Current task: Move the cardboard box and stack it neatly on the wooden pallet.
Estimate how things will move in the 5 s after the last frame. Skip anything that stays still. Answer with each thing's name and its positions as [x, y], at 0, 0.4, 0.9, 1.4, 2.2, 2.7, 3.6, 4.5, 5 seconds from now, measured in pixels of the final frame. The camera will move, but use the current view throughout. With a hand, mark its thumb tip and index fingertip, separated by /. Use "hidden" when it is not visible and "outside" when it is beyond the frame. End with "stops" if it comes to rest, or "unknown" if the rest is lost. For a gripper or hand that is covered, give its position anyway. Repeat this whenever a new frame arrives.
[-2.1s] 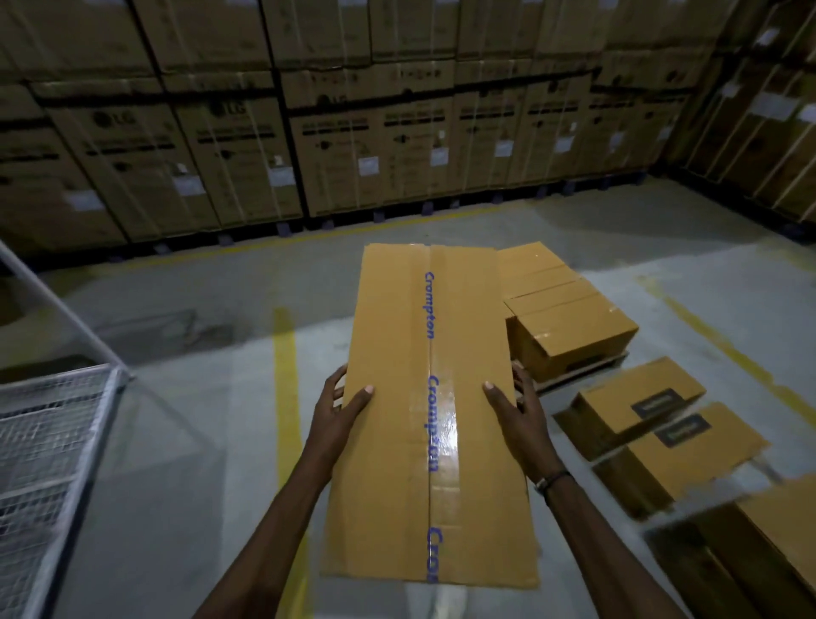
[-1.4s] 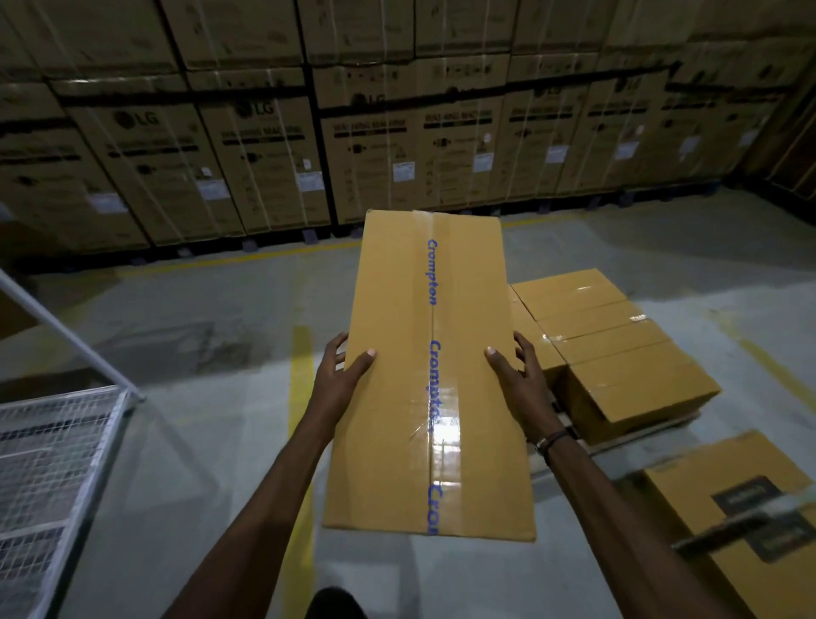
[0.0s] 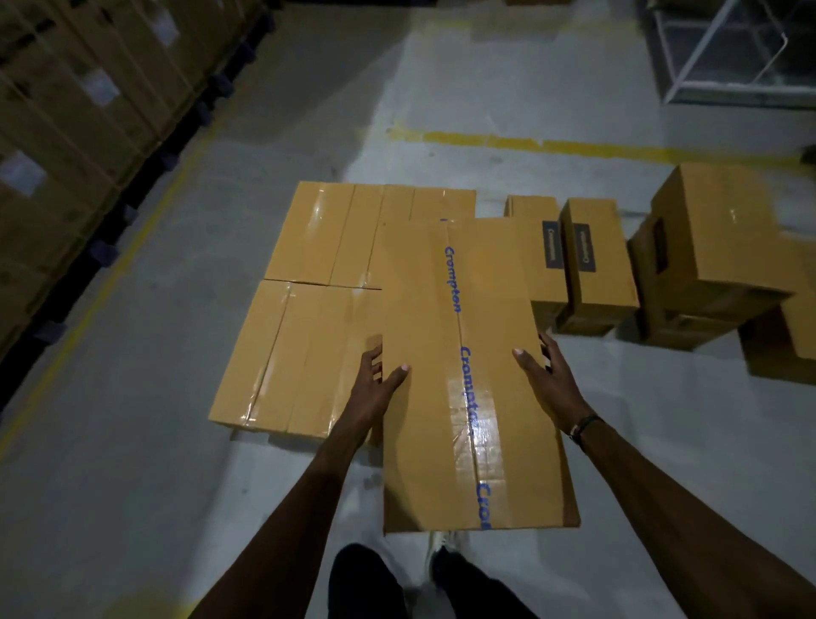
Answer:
cardboard box with blue Crompton tape: [465, 370] [459, 377] [441, 381] [440, 379] [440, 378] [436, 376] [436, 364] [415, 359] [415, 359]
left hand: [408, 364]/[384, 345] [404, 354]/[391, 339] [394, 364]/[383, 352] [392, 365]/[382, 352] [390, 375]/[384, 357] [382, 415]/[382, 390] [374, 447]/[378, 408] [381, 418]/[379, 397] [422, 407]/[424, 387]
right hand: [517, 350]/[532, 330] [485, 352]/[500, 340] [456, 365]/[469, 355] [447, 360]/[463, 353] [446, 366]/[462, 360] [444, 394]/[462, 380] [443, 418]/[460, 409] [459, 411]/[469, 404] [597, 488]/[582, 475]

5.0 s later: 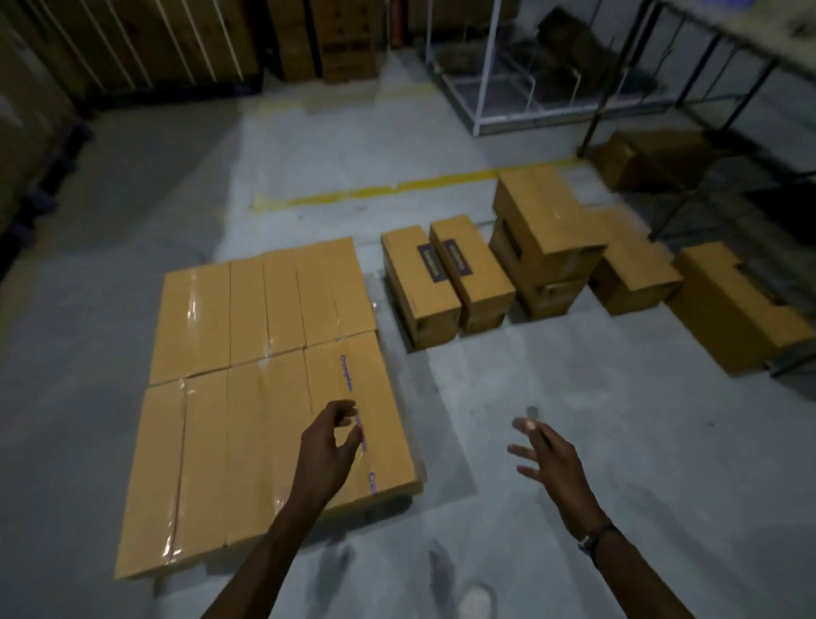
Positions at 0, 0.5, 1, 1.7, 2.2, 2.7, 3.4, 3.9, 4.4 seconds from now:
cardboard box with clear tape and dark seam: [548, 223] [548, 223] [548, 223] [548, 223] [548, 223] [548, 223] [543, 227] [552, 199] [568, 146]
left hand: [359, 427]/[355, 406] [522, 348]/[517, 335] [585, 247]/[582, 245] [600, 177]/[592, 182] [587, 147]/[568, 156] [548, 162]/[529, 176] [535, 205]/[516, 213] [544, 177]/[525, 179] [569, 108]/[541, 102]
right hand: [528, 427]/[514, 424] [736, 394]/[709, 388] [768, 272]/[741, 277] [732, 183]/[712, 198] [679, 137]/[672, 148] [617, 151]/[619, 160] [571, 200]/[574, 205] [584, 165]/[584, 167] [609, 98]/[605, 87]

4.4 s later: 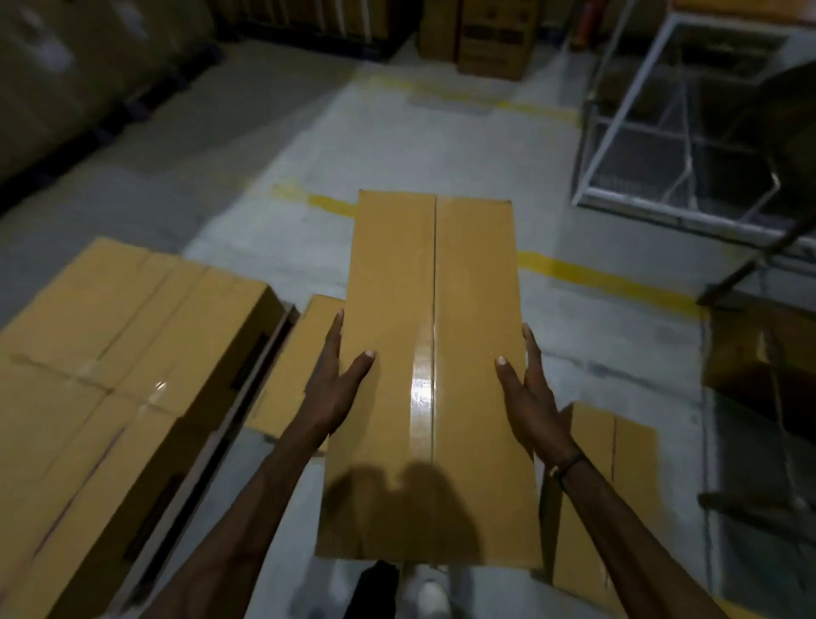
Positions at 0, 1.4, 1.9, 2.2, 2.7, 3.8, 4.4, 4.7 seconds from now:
cardboard box with clear tape and dark seam: [431, 376] hidden hidden hidden hidden outside outside outside

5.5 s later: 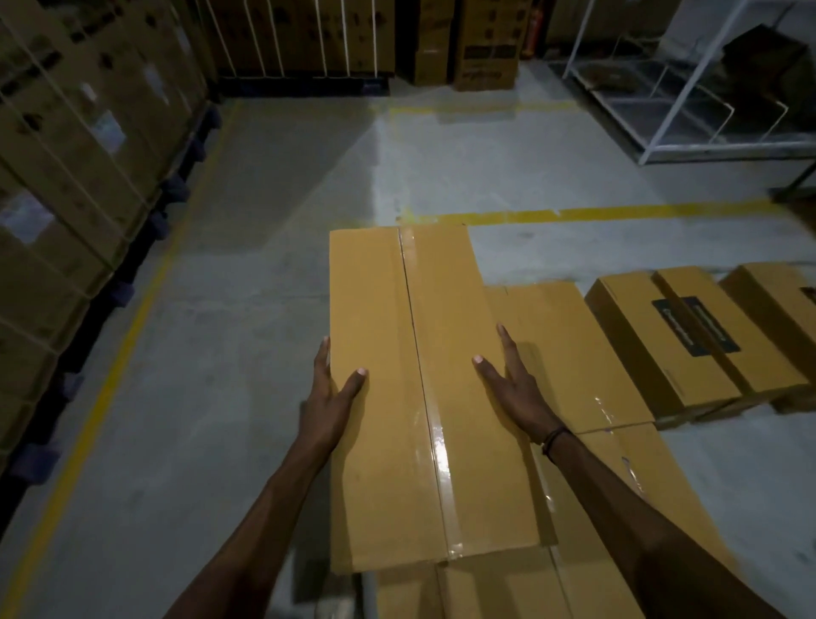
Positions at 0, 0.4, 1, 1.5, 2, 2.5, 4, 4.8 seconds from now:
cardboard box with clear tape and dark seam: [423, 389] [422, 374] [422, 380] [420, 375] [406, 348] [409, 345] [402, 350] [402, 350]
left hand: [363, 365]/[322, 334] [379, 355]/[351, 334] [385, 371]/[360, 355] [389, 434]/[365, 416] [374, 405]/[355, 388] [376, 404]/[355, 386] [379, 598]/[376, 563] unknown
right hand: [478, 355]/[502, 321] [457, 348]/[474, 329] [457, 363]/[471, 348] [473, 426]/[481, 409] [461, 389]/[468, 374] [463, 391]/[471, 376] [662, 551]/[640, 507] unknown

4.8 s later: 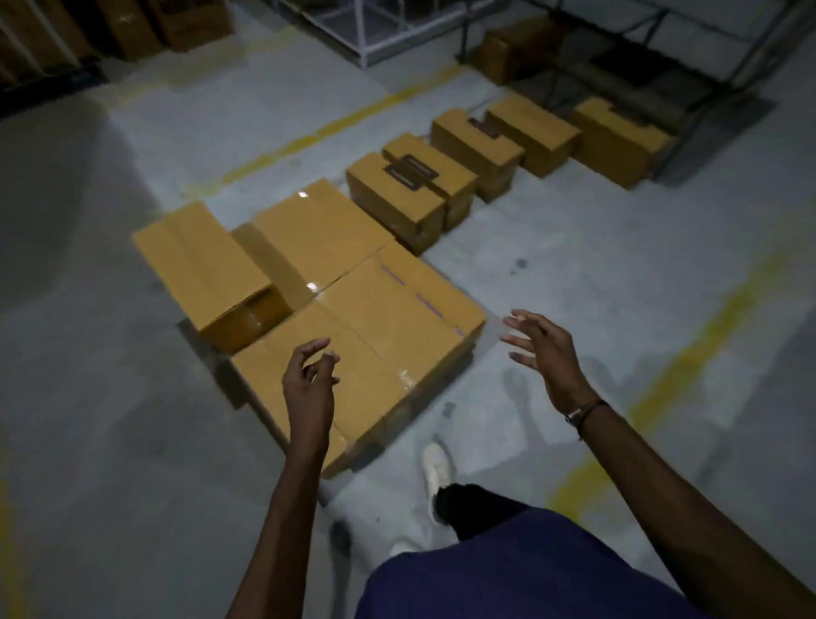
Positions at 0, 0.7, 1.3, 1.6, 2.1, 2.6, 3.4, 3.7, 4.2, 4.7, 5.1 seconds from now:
left hand: [327, 354]/[329, 342] [575, 223]/[577, 217] [558, 149]/[559, 147] [542, 103]/[541, 102] [506, 73]/[505, 73] [462, 66]/[460, 67] [413, 153]/[413, 154] [410, 168]/[408, 170] [413, 162]/[412, 167] [419, 162]/[426, 163] [421, 176]/[428, 185]
right hand: [519, 320]/[510, 315] [735, 242]/[716, 240] [694, 127]/[678, 131] [664, 76]/[651, 81] [582, 41]/[573, 47] [502, 44]/[495, 45] [426, 153]/[421, 145] [419, 169]/[417, 161] [429, 161]/[427, 151] [442, 149]/[441, 139] [444, 144]/[442, 136]

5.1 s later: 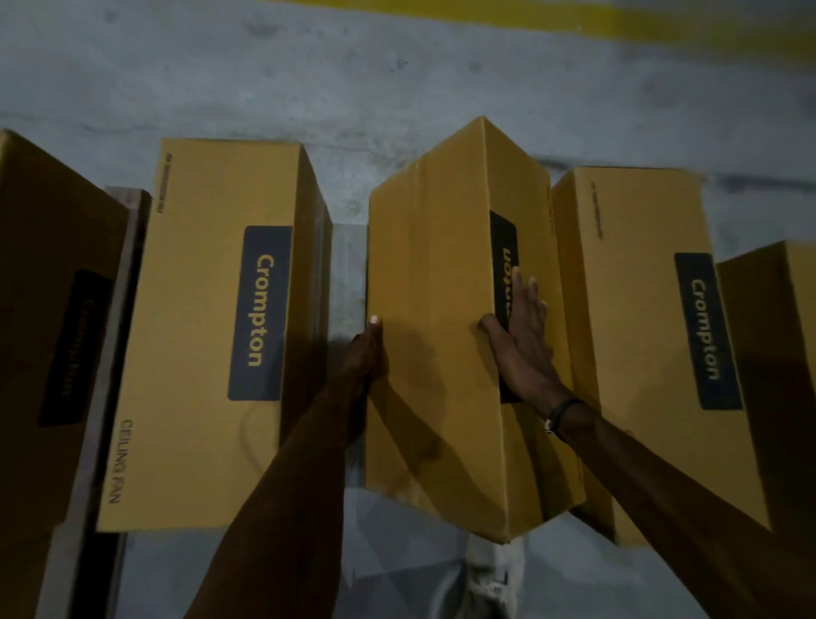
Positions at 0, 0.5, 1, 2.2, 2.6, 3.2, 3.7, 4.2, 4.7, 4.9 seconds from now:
clear-taped Crompton ceiling fan box: [459, 334] [453, 307] [627, 7] hidden hidden hidden hidden hidden hidden hidden
left hand: [377, 313]/[391, 338] [379, 278]/[348, 292] unknown
right hand: [486, 311]/[522, 267] [532, 266]/[579, 221] unknown

